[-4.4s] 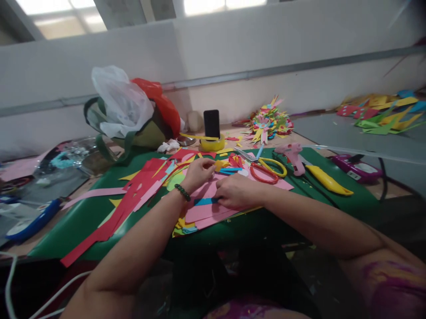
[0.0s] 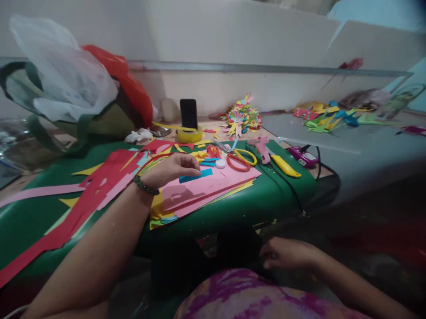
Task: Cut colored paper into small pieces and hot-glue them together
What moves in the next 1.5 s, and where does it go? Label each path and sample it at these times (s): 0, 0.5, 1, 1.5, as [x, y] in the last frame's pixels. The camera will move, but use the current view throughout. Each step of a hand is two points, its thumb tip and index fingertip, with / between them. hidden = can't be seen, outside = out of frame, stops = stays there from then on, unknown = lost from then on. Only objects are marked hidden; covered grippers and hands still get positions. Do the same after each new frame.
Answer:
right hand: [261, 263]/[260, 263] [243, 241]/[224, 231] [215, 187]/[212, 191] [220, 171]/[215, 173]

